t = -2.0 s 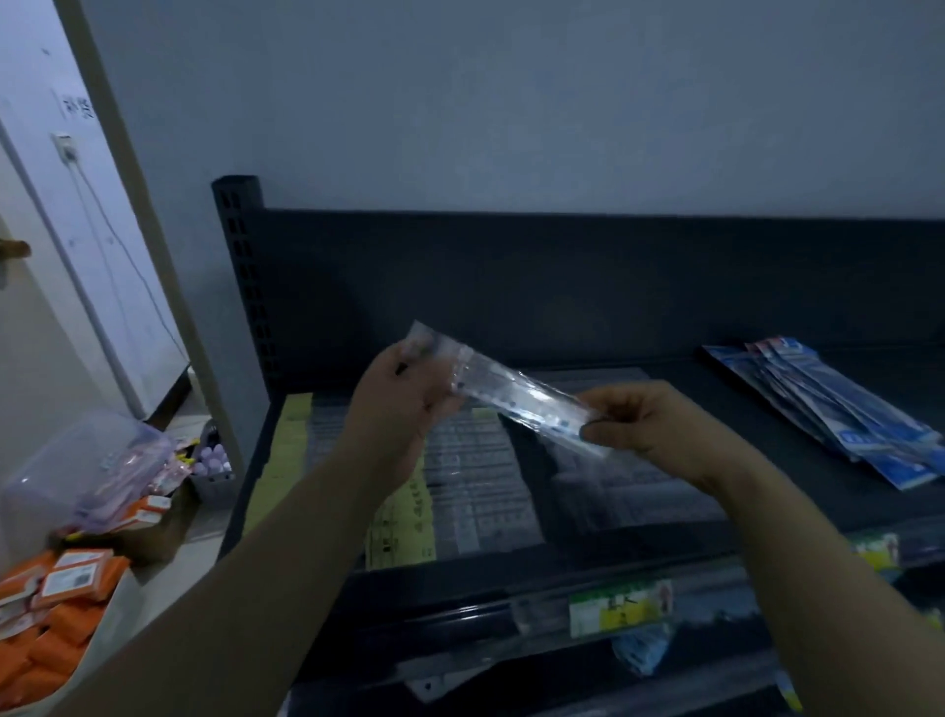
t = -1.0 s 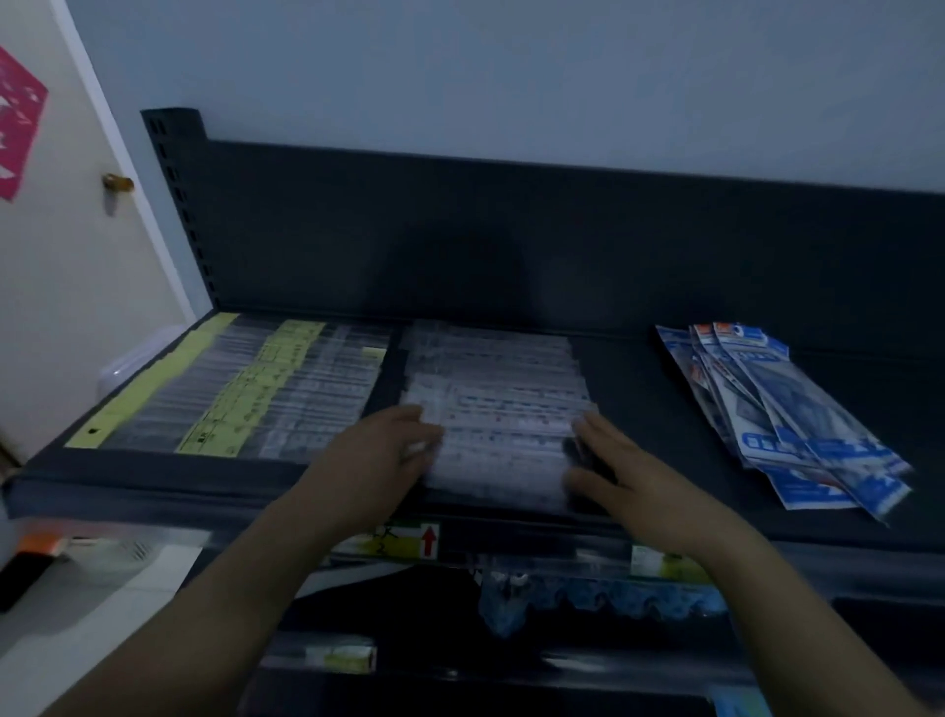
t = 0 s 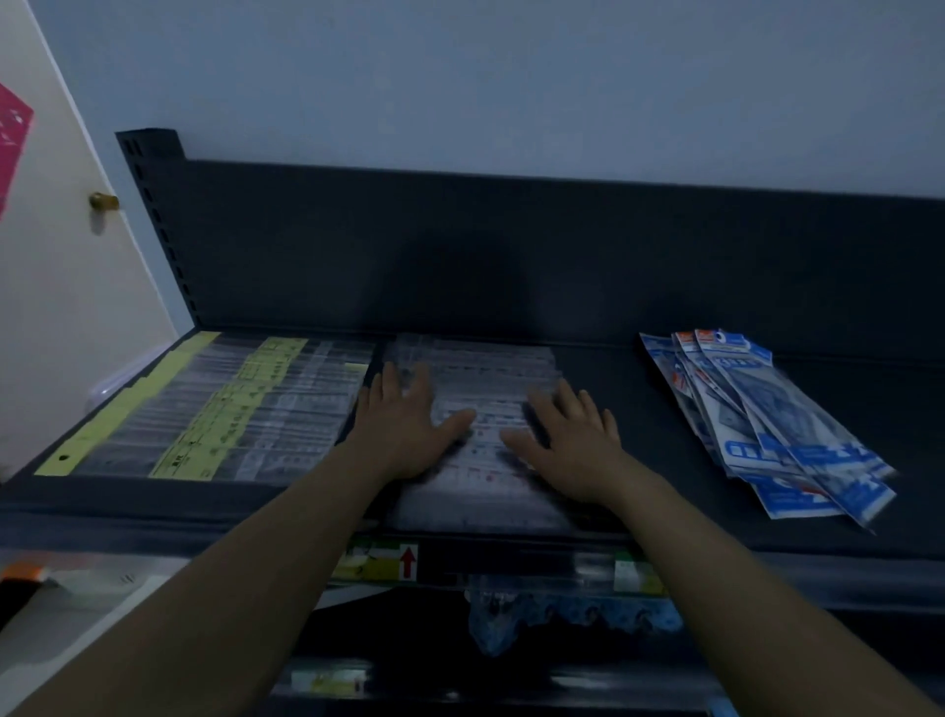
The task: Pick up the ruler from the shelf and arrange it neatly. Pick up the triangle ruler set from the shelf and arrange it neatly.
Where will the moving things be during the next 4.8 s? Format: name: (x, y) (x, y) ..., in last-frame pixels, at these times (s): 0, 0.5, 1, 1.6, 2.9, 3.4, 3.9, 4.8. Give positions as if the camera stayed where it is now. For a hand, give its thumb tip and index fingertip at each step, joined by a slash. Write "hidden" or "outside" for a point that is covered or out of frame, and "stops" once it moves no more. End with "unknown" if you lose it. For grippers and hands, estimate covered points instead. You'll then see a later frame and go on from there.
stack of clear packaged rulers: (480, 429) (520, 437) (517, 443) (537, 442) (551, 435) stops
bunch of blue-and-white triangle ruler packs: (775, 421) (775, 421) (775, 421) (775, 421) (775, 421) (775, 421) (775, 421) (734, 404)
left hand: (476, 414)/(426, 358) (509, 413)/(472, 372) (471, 355)/(432, 336) (497, 358)/(470, 336) (511, 437)/(470, 389) (531, 417)/(514, 409) (681, 429)/(655, 408) (722, 395)/(725, 398)
right hand: (505, 434)/(529, 386) (549, 440)/(564, 389) (559, 422)/(581, 380) (568, 404)/(594, 365) (610, 449)/(633, 402) (621, 434)/(630, 389) (776, 443)/(776, 424) (793, 421)/(777, 401)

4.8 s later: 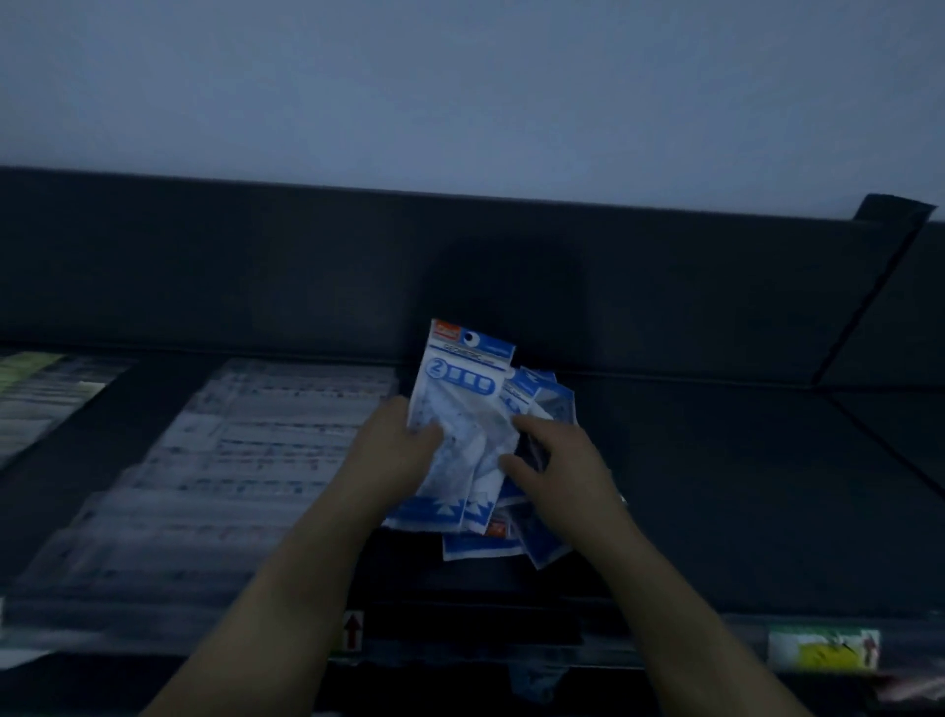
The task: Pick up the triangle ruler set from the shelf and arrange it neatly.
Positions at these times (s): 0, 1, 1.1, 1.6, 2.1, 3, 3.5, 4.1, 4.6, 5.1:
bunch of blue-and-white triangle ruler packs: (461, 429) (445, 439) (439, 443) (400, 447) (406, 454) (409, 464) (401, 455) (402, 442) (429, 431) (431, 446)
left hand: (437, 419)/(444, 422) (426, 412)/(441, 409) (425, 434)/(426, 417) (384, 443)/(388, 426) (387, 448)/(398, 437) (398, 439)/(385, 432) (389, 440)/(394, 432) (391, 430)/(394, 415) (418, 414)/(424, 393) (443, 442)/(422, 412)
right hand: (503, 448)/(506, 425) (460, 428)/(476, 427) (484, 409)/(495, 416) (537, 419)/(544, 430) (537, 404)/(533, 420) (503, 489)/(551, 464) (555, 417)/(559, 430) (538, 424)/(595, 422) (554, 394)/(560, 386) (545, 384)/(627, 359)

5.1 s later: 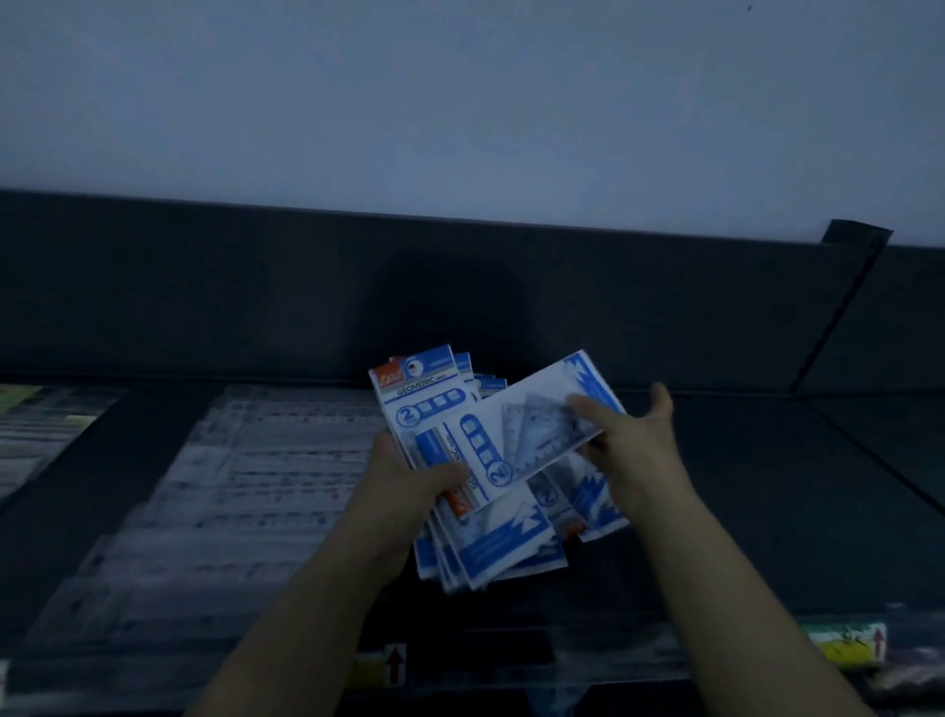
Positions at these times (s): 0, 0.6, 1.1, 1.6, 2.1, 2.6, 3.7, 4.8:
bunch of blue-and-white triangle ruler packs: (458, 470) (432, 459) (396, 492) (448, 508) (384, 466) (423, 471) (727, 445) (707, 411)
left hand: (467, 466)/(441, 435) (427, 454)/(395, 438) (376, 484)/(366, 464) (440, 460)/(450, 468) (382, 455)/(363, 446) (410, 450)/(393, 450) (715, 443)/(673, 353) (666, 408)/(652, 354)
right hand: (564, 404)/(635, 376) (515, 456)/(530, 461) (592, 429)/(589, 425) (516, 424)/(511, 427) (500, 496)/(540, 505) (550, 424)/(551, 441) (753, 459)/(720, 421) (736, 428)/(707, 383)

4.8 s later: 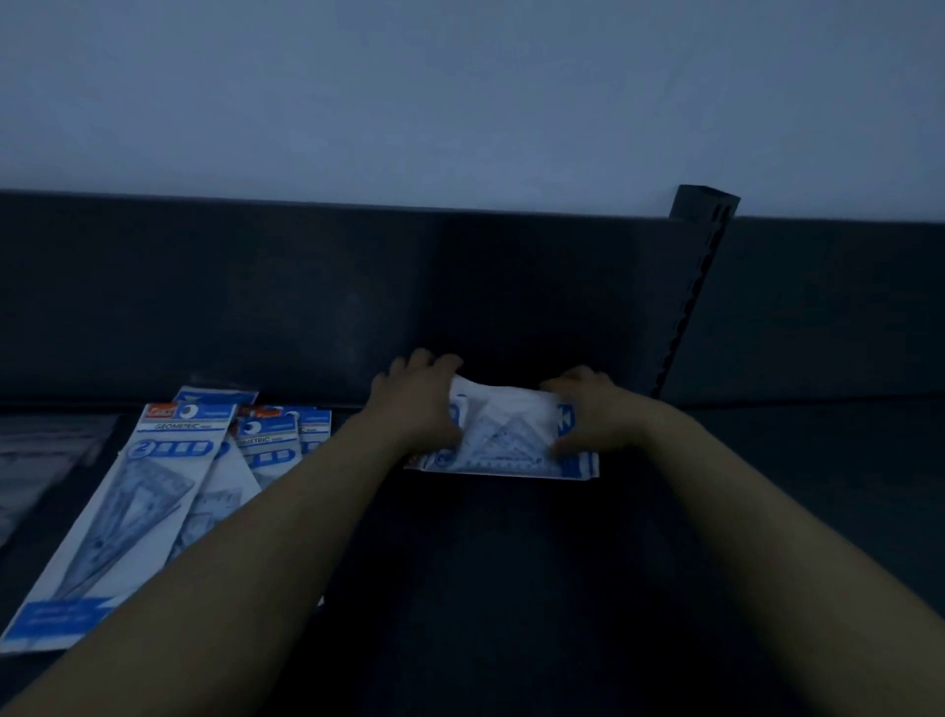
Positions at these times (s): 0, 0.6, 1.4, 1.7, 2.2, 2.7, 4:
bunch of blue-and-white triangle ruler packs: (505, 436) (489, 464) (505, 484) (507, 496) (492, 520) (458, 523) (458, 523)
bunch of blue-and-white triangle ruler packs: (133, 517) (133, 517) (133, 517) (133, 517) (133, 517) (132, 507) (54, 530)
left hand: (458, 431)/(458, 361) (451, 425)/(453, 425) (504, 482)/(481, 426) (506, 522)/(478, 452) (374, 497)/(357, 444) (147, 523)/(105, 504) (13, 518)/(40, 497)
right hand: (545, 457)/(533, 395) (514, 422)/(510, 391) (522, 472)/(530, 423) (519, 509)/(534, 447) (468, 514)/(494, 432) (190, 544)/(230, 518) (241, 476)/(231, 507)

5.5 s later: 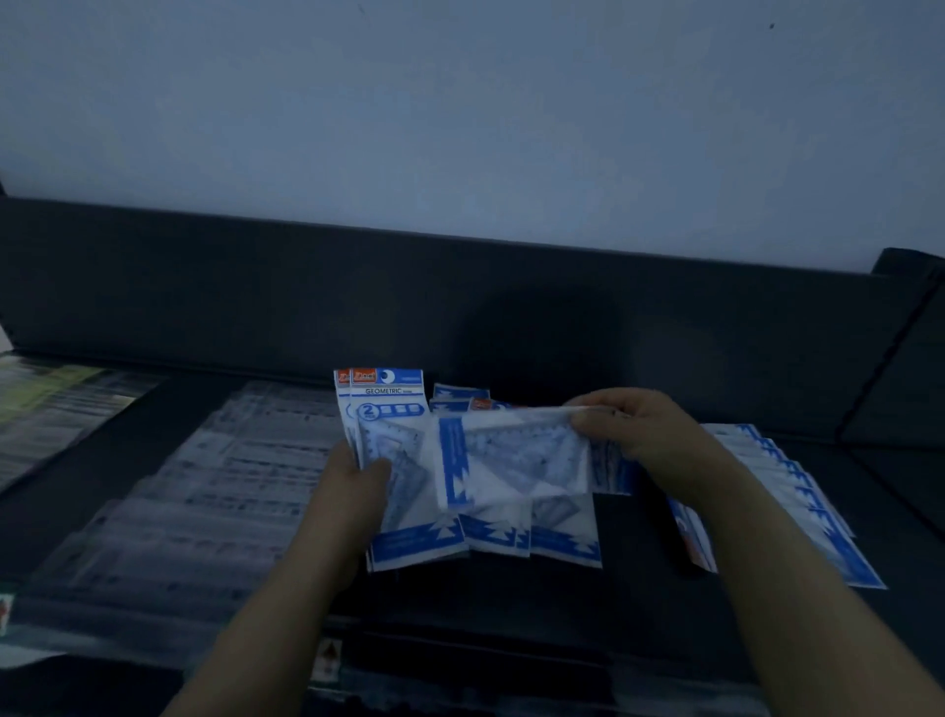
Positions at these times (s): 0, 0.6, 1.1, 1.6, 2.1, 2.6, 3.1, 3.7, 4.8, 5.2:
bunch of blue-and-white triangle ruler packs: (399, 470) (405, 460) (438, 468) (417, 461) (410, 471) (416, 476) (424, 478) (439, 481) (605, 494) (792, 502)
left hand: (383, 459)/(393, 446) (398, 458)/(384, 446) (428, 466)/(421, 447) (409, 462)/(410, 446) (406, 474)/(391, 461) (419, 475)/(415, 453) (421, 463)/(409, 444) (431, 469)/(417, 447) (573, 469)/(528, 428) (722, 482)/(703, 448)
right hand: (567, 416)/(559, 413) (523, 460)/(541, 471) (486, 480)/(516, 463) (508, 437)/(514, 415) (491, 496)/(535, 491) (535, 437)/(543, 453) (523, 520)/(568, 497) (587, 476)/(578, 476) (634, 533)/(622, 471) (818, 518)/(782, 471)

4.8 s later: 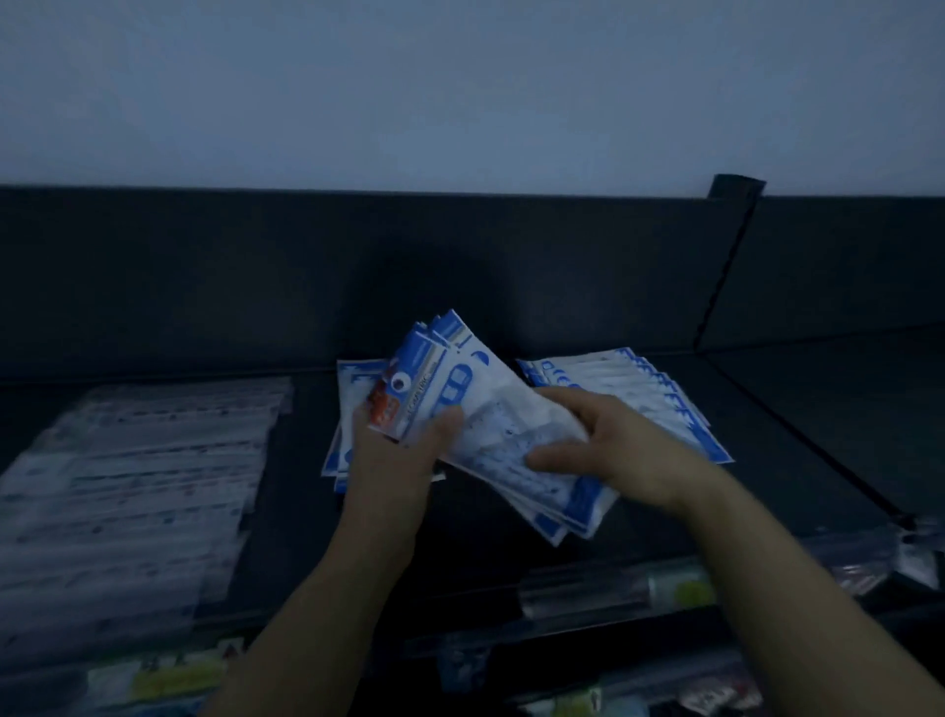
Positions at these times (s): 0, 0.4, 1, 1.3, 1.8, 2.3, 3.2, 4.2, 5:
bunch of blue-and-white triangle ruler packs: (495, 429) (650, 405) (658, 468) (675, 479) (679, 491) (699, 488) stops
small bunch of blue-and-white triangle ruler packs: (354, 414) (354, 414) (354, 414) (354, 414) (354, 414) (380, 412) (399, 426) (350, 391) (319, 431)
left hand: (464, 412)/(418, 381) (601, 400)/(583, 372) (655, 470)/(622, 415) (633, 442)/(554, 397) (622, 435)/(571, 400) (405, 417)/(357, 420) (401, 426)/(354, 444) (360, 379)/(338, 365) (285, 430)/(305, 408)
right hand: (525, 459)/(509, 405) (677, 414)/(648, 380) (703, 504)/(659, 415) (714, 435)/(703, 377) (686, 417)/(673, 384) (493, 411)/(495, 403) (491, 388)/(493, 391) (400, 399)/(395, 409) (449, 391)/(446, 393)

